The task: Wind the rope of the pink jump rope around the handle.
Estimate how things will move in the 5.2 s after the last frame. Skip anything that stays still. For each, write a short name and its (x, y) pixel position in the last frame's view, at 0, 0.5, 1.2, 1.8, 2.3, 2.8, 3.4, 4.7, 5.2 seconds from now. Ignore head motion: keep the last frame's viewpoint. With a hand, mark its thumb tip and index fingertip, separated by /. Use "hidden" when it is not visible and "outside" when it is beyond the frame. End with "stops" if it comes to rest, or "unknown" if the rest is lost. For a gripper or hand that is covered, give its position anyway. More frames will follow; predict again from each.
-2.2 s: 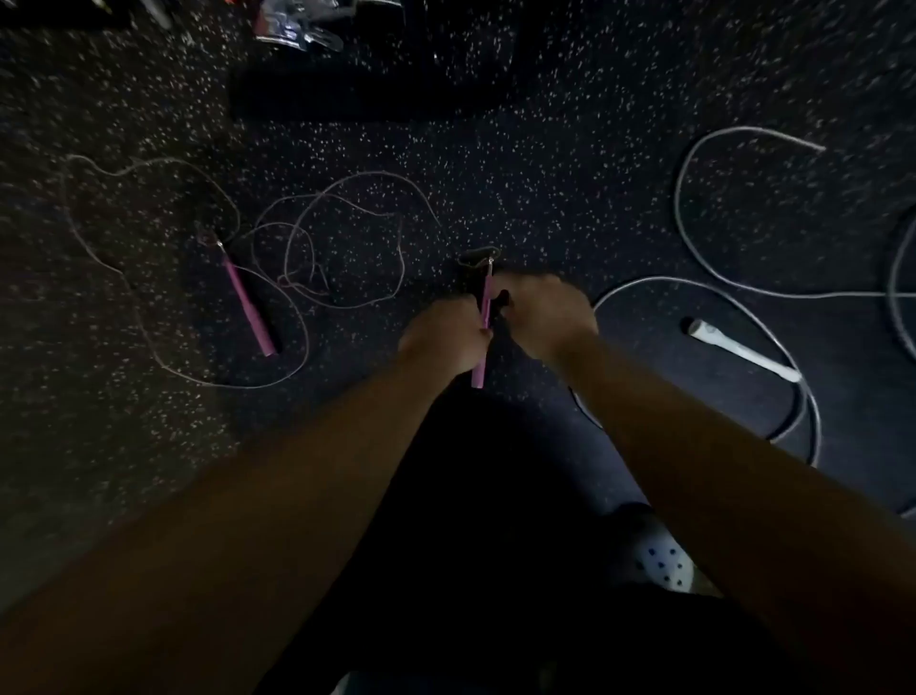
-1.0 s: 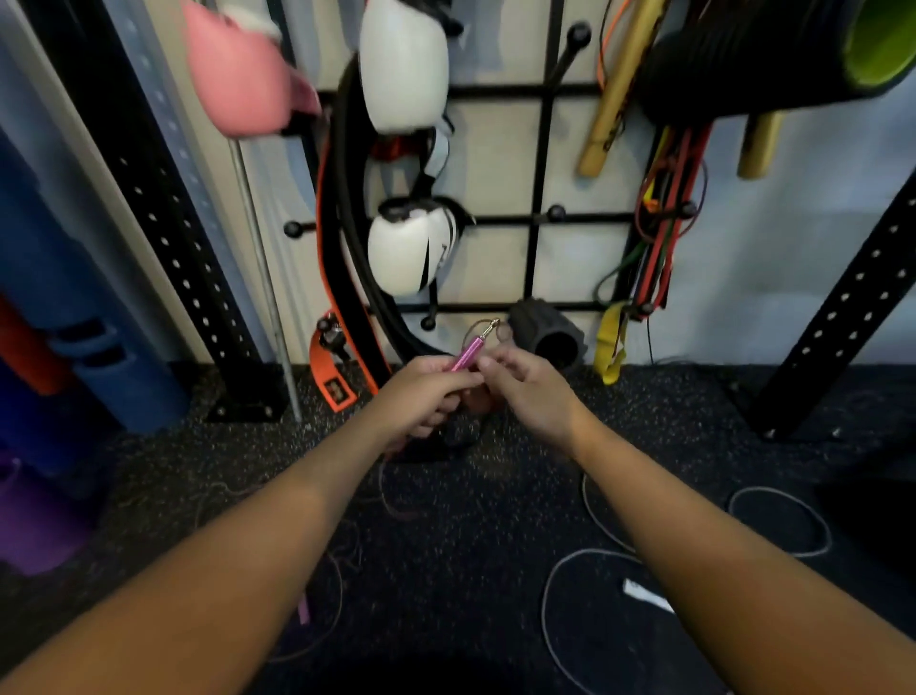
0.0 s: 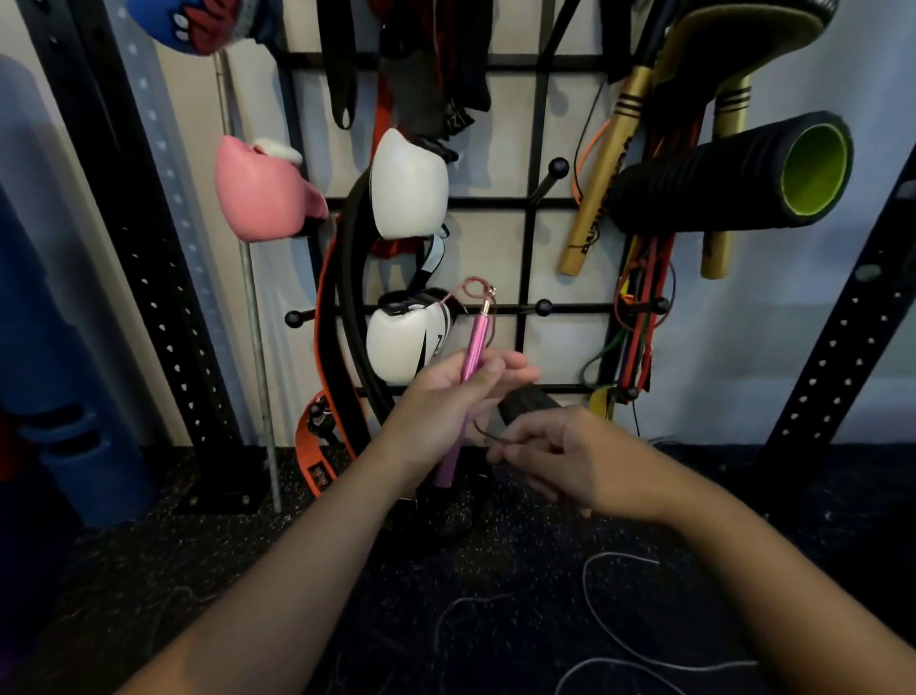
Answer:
pink jump rope: (465, 394) (490, 423) (497, 419) (494, 411) (497, 421) (503, 423) (490, 424) (478, 404) (477, 403)
left hand: (495, 365)/(522, 366) (537, 388)/(558, 408) (539, 375)/(565, 399) (533, 384)/(546, 396) (546, 385)/(560, 414) (554, 381)/(572, 413) (533, 368)/(562, 399) (530, 359)/(555, 394) (516, 342)/(550, 380)
right hand: (503, 446)/(495, 464) (555, 359)/(539, 370) (585, 348)/(588, 356) (552, 416)/(553, 431) (570, 363)/(579, 380) (595, 339)/(579, 376) (598, 332)/(569, 356) (573, 345)/(575, 374) (589, 336)/(591, 370)

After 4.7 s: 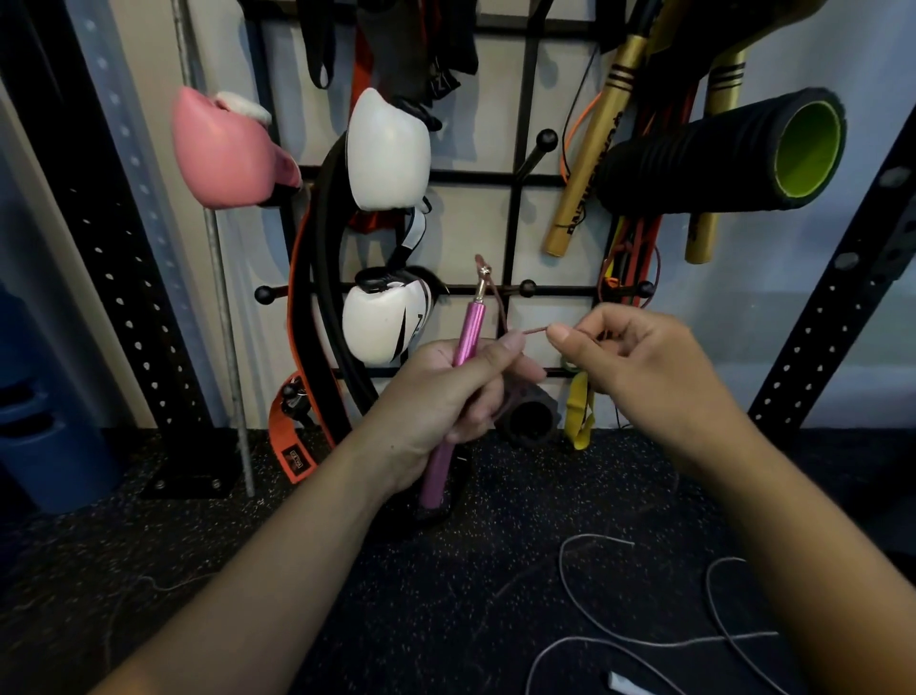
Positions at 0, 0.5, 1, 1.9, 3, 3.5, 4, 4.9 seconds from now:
pink jump rope: (458, 387) (457, 386) (435, 371) (464, 391) (410, 338) (454, 393) (446, 387) (453, 370)
left hand: (515, 339)/(540, 377) (499, 320)/(535, 362) (451, 279)/(496, 269) (523, 332)/(535, 397) (431, 257)/(472, 241) (521, 338)/(520, 390) (510, 342)/(526, 381) (488, 339)/(503, 334)
right hand: (560, 326)/(561, 356) (578, 316)/(578, 352) (510, 388)/(502, 411) (572, 301)/(576, 342) (484, 413)/(458, 434) (534, 344)/(547, 367) (565, 319)/(552, 346) (487, 431)/(476, 441)

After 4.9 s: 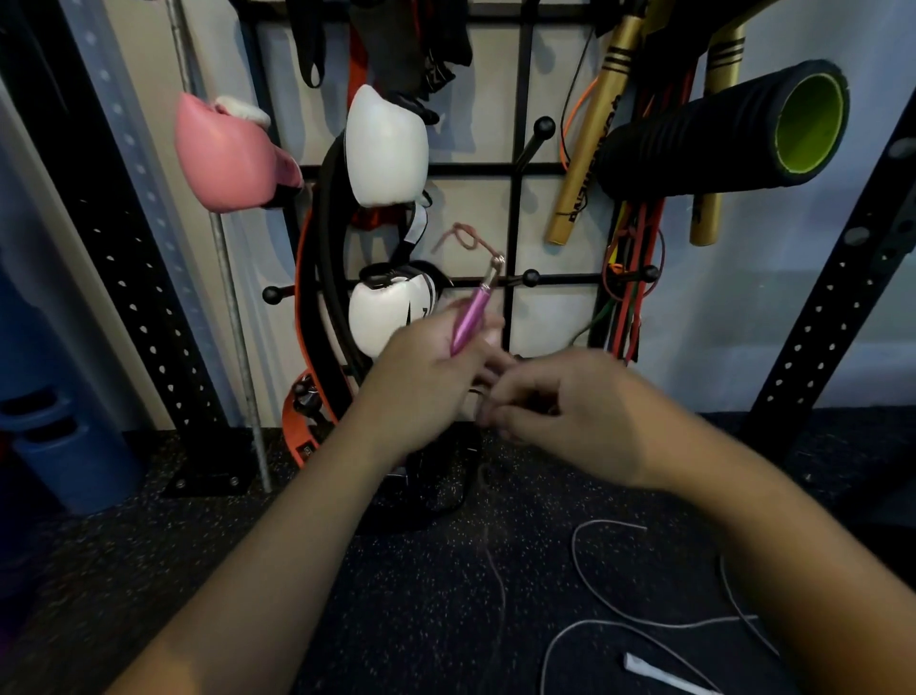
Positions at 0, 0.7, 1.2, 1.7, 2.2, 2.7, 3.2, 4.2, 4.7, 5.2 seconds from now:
pink jump rope: (455, 358) (441, 383) (454, 390) (443, 387) (431, 383) (441, 380) (434, 385) (460, 383) (443, 378) (422, 372)
left hand: (488, 327)/(504, 321) (512, 342)/(512, 394) (518, 362)/(522, 401) (510, 356)/(513, 393) (495, 336)/(494, 377) (499, 336)/(510, 388) (483, 320)/(493, 362) (497, 349)/(495, 384) (496, 335)/(501, 368) (482, 345)/(483, 379)
right hand: (490, 417)/(480, 427) (516, 370)/(527, 397) (519, 371)/(514, 396) (518, 363)/(515, 357) (559, 314)/(558, 341) (560, 326)/(549, 333) (547, 328)/(537, 337) (535, 350)/(507, 387) (505, 381)/(506, 361) (536, 355)/(515, 348)

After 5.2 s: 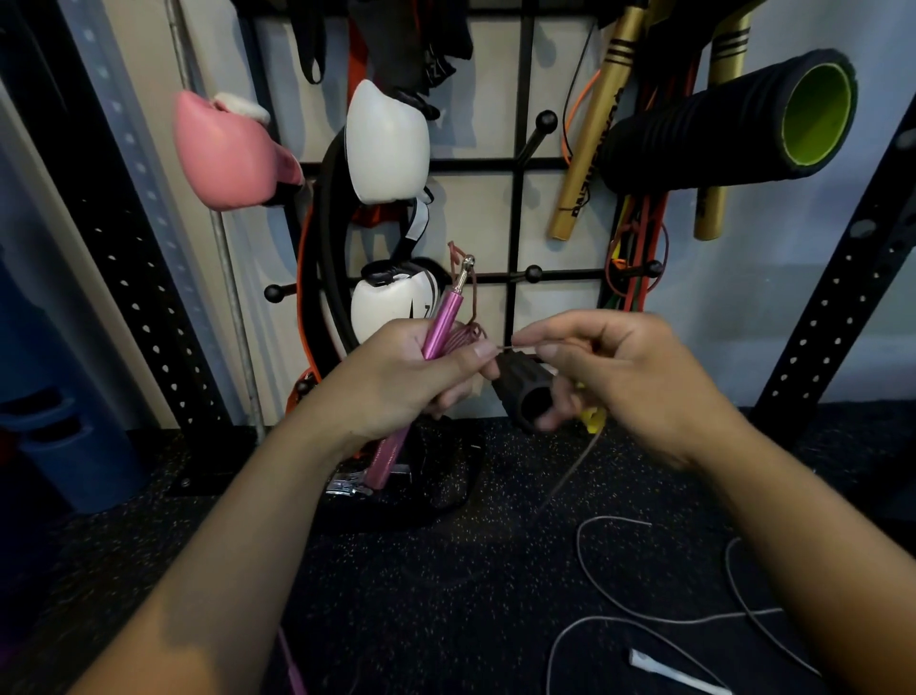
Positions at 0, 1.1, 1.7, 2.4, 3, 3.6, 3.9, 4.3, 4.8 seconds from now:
pink jump rope: (426, 370) (438, 374) (438, 383) (429, 383) (418, 389) (410, 379) (410, 393) (411, 356) (448, 393)
left hand: (487, 342)/(489, 377) (498, 345)/(500, 380) (505, 357)/(514, 377) (488, 352)/(496, 373) (477, 352)/(479, 388) (467, 331)/(472, 368) (483, 358)/(477, 398) (420, 277)/(456, 260) (500, 347)/(509, 388)
right hand: (541, 351)/(520, 345) (529, 355)/(518, 375) (536, 363)/(528, 378) (520, 357)/(519, 371) (537, 340)/(533, 352) (526, 368)/(497, 375) (542, 354)/(539, 363) (501, 393)/(469, 380) (523, 355)/(530, 362)

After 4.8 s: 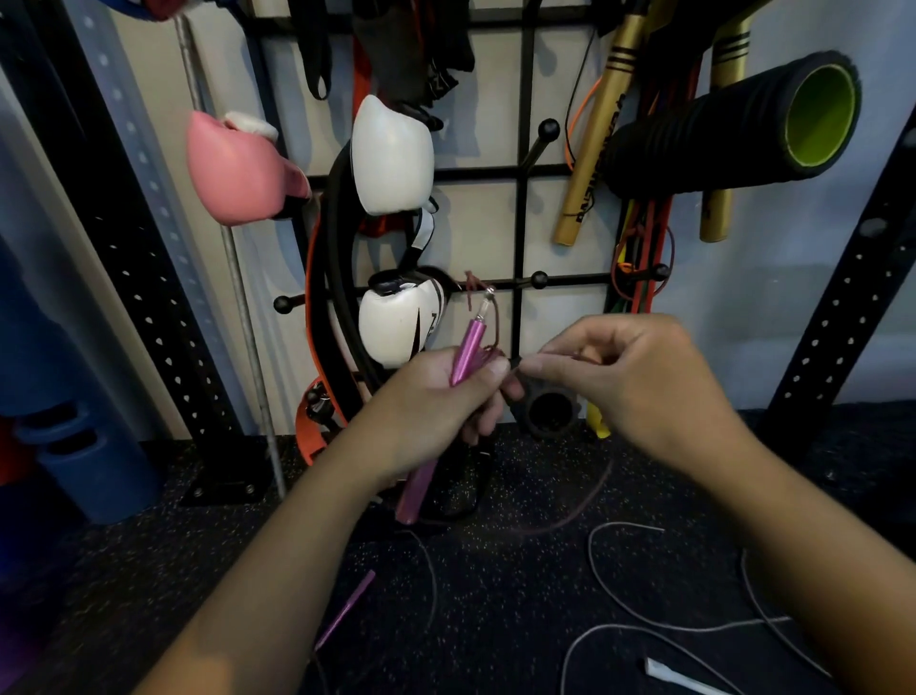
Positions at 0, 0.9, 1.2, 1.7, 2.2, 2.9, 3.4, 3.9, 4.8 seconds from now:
pink jump rope: (455, 401) (443, 382) (446, 377) (462, 377) (456, 385) (430, 324) (448, 373) (429, 355) (429, 336)
left hand: (506, 355)/(516, 395) (498, 340)/(518, 377) (487, 320)/(530, 326) (491, 359)/(507, 365) (516, 361)/(525, 398) (436, 249)/(476, 233) (523, 347)/(506, 398) (493, 302)/(508, 357) (462, 297)/(487, 299)
right hand: (529, 362)/(536, 369) (555, 334)/(564, 356) (557, 343)/(531, 344) (524, 417)/(509, 425) (564, 331)/(569, 355) (523, 372)/(505, 410) (540, 326)/(548, 347) (552, 307)/(525, 320) (496, 429)/(463, 438)

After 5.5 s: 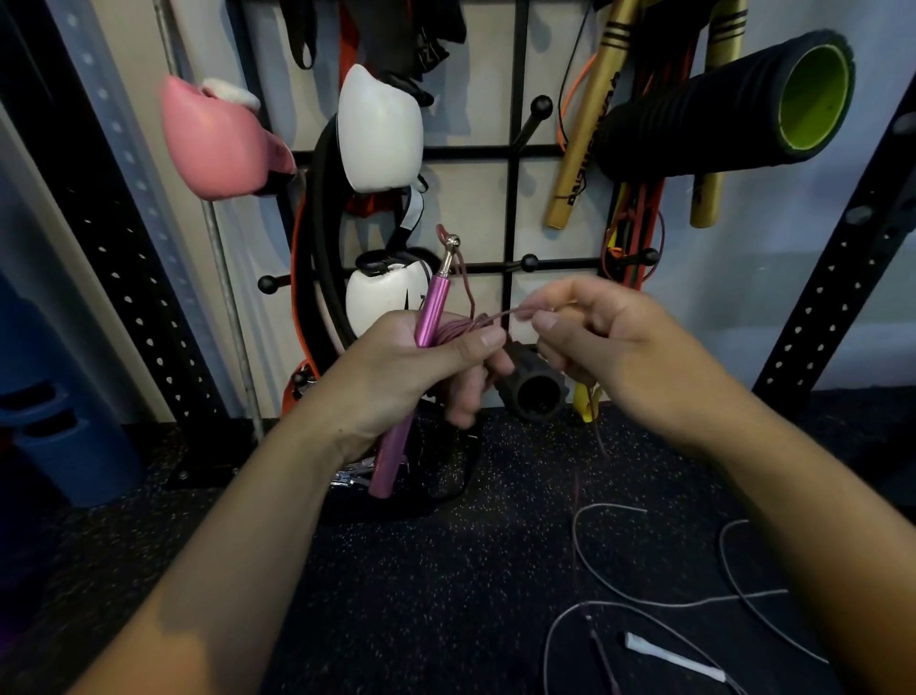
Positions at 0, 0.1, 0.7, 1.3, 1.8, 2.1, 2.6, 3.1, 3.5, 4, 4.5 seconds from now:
pink jump rope: (426, 358) (427, 355) (418, 302) (470, 402) (444, 370) (436, 362) (419, 312) (458, 383) (460, 377) (496, 393) (501, 390)
left hand: (499, 329)/(505, 373) (496, 324)/(503, 374) (438, 236)/(468, 223) (524, 365)/(526, 404) (508, 344)/(519, 384) (498, 339)/(509, 372) (411, 238)/(451, 241) (507, 322)/(505, 394) (527, 383)/(517, 405) (521, 343)/(519, 384) (511, 323)/(522, 354)
right hand: (536, 310)/(529, 318) (535, 307)/(547, 314) (507, 353)/(506, 407) (512, 352)/(535, 376) (527, 330)/(544, 355) (539, 332)/(523, 332) (522, 366)/(539, 419) (512, 352)/(526, 360) (531, 340)/(524, 361) (546, 319)/(536, 347) (548, 334)/(499, 370)

